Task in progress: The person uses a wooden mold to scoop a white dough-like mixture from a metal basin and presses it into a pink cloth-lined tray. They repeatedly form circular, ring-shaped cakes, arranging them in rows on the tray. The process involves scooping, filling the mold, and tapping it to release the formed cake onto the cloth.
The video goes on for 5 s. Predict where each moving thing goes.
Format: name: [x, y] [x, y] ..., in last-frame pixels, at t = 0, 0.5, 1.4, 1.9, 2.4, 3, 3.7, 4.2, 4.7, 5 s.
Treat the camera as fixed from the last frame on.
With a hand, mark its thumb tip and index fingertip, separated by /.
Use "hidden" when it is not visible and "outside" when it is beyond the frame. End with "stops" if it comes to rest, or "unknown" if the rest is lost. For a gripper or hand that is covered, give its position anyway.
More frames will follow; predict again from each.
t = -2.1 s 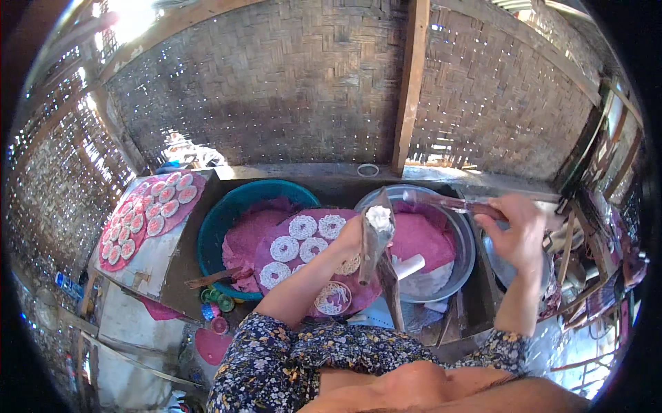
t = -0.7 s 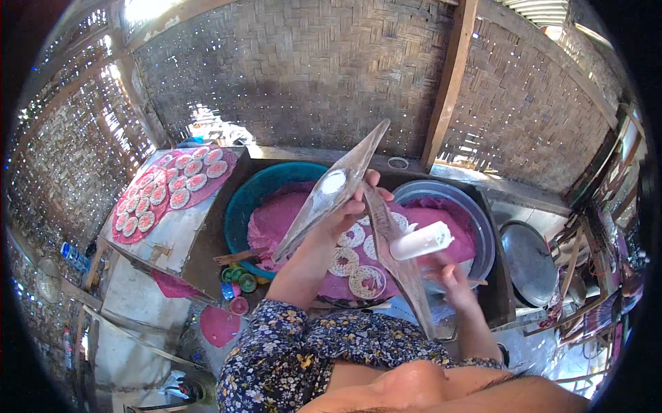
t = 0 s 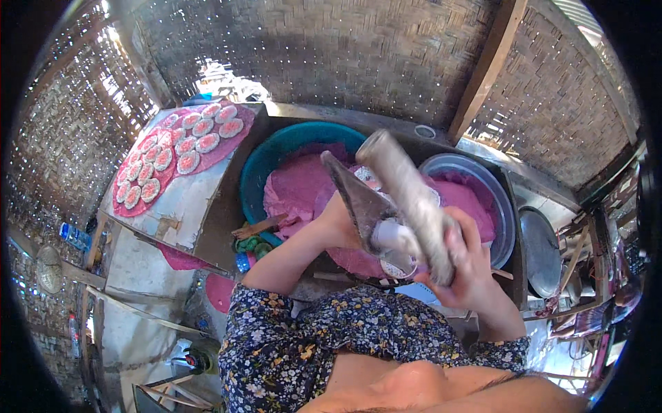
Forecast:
wooden press half with metal dough cylinder: [370, 215] [412, 219] [416, 237] [422, 243] [396, 240] [343, 238] [302, 204] [309, 203] [424, 208] [443, 235]
wooden press handle with white plunger: [412, 204] [444, 193] [443, 219] [444, 228] [420, 229] [323, 209] [261, 194] [270, 191] [458, 205] [478, 223]
white ring mold: [398, 263] [398, 263] [398, 263] [398, 263] [398, 263] [398, 263] [423, 250] [429, 253] stops
left hand: [387, 253]/[397, 204] [424, 239]/[428, 214] [375, 149]/[402, 154] [379, 162]/[398, 169] [350, 150]/[381, 152] [358, 213]/[349, 198] [330, 204]/[315, 196] [340, 209]/[325, 196] [418, 224]/[426, 188] [420, 136]/[455, 146]
right hand: [420, 277]/[455, 223] [455, 286]/[451, 229] [476, 261]/[450, 260] [475, 273]/[456, 267] [451, 275]/[432, 264] [421, 253]/[424, 248] [445, 253]/[448, 256] [450, 255]/[453, 258] [471, 249]/[433, 246] [502, 248]/[457, 270]

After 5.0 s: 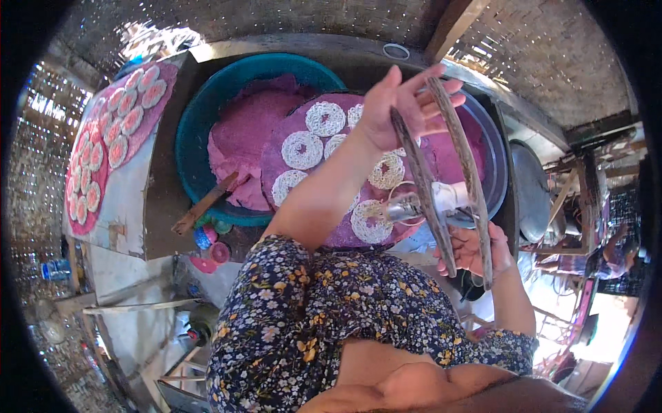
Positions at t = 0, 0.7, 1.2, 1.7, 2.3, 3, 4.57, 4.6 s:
wooden press half with metal dough cylinder: [424, 196] [412, 184] [423, 193] [423, 181] [422, 272] [439, 260] [421, 184] [427, 181]
wooden press handle with white plunger: [471, 184] [439, 175] [443, 188] [446, 170] [430, 271] [447, 259] [438, 167] [446, 164]
left hand: [389, 63]/[440, 76] [355, 78]/[383, 94] [376, 95]/[395, 114] [370, 63]/[408, 84] [354, 197]/[368, 194] [374, 182]/[391, 170] [356, 65]/[405, 67] [354, 56]/[405, 57]
right hand: [498, 215]/[441, 231] [466, 200]/[445, 214] [473, 212]/[460, 221] [449, 245]/[455, 209] [417, 302]/[439, 288] [429, 297]/[450, 275] [460, 224]/[441, 231] [469, 228]/[448, 224]

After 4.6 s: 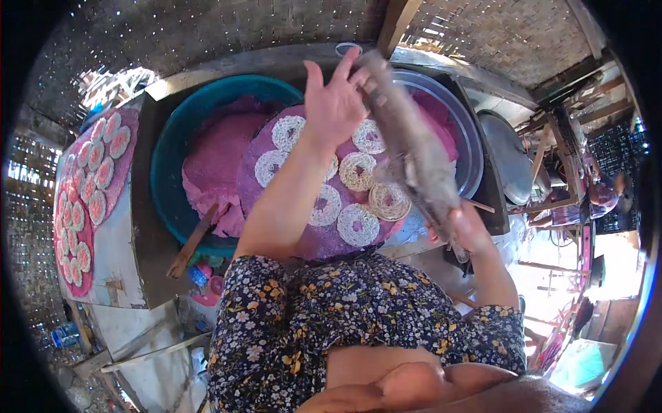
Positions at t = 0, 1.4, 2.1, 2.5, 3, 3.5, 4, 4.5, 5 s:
wooden press half with metal dough cylinder: [403, 176] [391, 238] [392, 232] [420, 258] hidden hidden hidden hidden hidden
wooden press handle with white plunger: [419, 155] [398, 243] [399, 236] [429, 261] hidden hidden hidden hidden hidden
pink-stained wooden dough press: hidden [293, 274] [308, 266] [274, 329] [378, 270] [460, 182] [420, 173] [423, 169] [383, 203]
left hand: [305, 67]/[357, 57] [285, 284]/[271, 281] [297, 287]/[275, 262] [237, 379]/[216, 328] [103, 395]/[347, 66] [387, 69]/[409, 42] [311, 90]/[356, 67] [306, 56]/[366, 36] [264, 122]/[307, 95]
right hand: [455, 212]/[433, 212] [398, 250]/[408, 231] [396, 246]/[407, 220] [375, 324]/[362, 281] [459, 324]/[396, 259] [501, 189]/[453, 204] [461, 179]/[440, 194] [475, 192]/[437, 199] [439, 215]/[414, 221]

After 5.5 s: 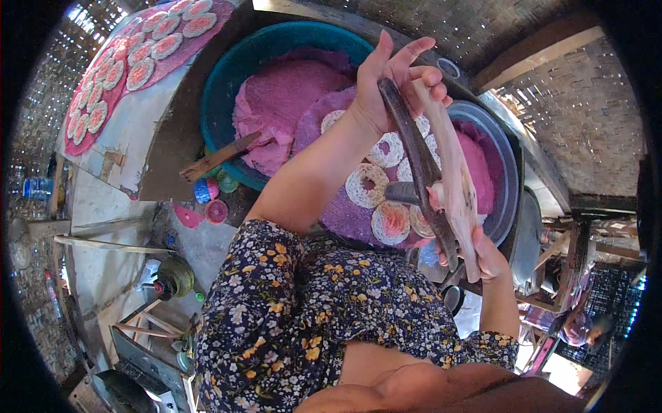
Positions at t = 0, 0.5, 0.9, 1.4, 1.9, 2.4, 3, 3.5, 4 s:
pink-stained wooden dough press: [440, 188] [406, 174] [407, 152] [352, 146] [385, 96] [381, 108] [427, 128] [419, 128] [462, 160]
left hand: [375, 34]/[433, 39] [323, 54]/[365, 49] [324, 11]/[383, 7] [255, 42]/[297, 29] outside [290, 20]/[330, 15] [348, 22]/[389, 23] [348, 26]/[388, 28] [409, 38]/[448, 49]
right hand: [478, 231]/[441, 231] [446, 199]/[429, 220] [450, 184]/[423, 195] [404, 166]/[390, 188] [431, 118]/[409, 142] [419, 124]/[410, 149] [460, 145]/[443, 168] [453, 153]/[441, 167] [489, 187]/[467, 205]

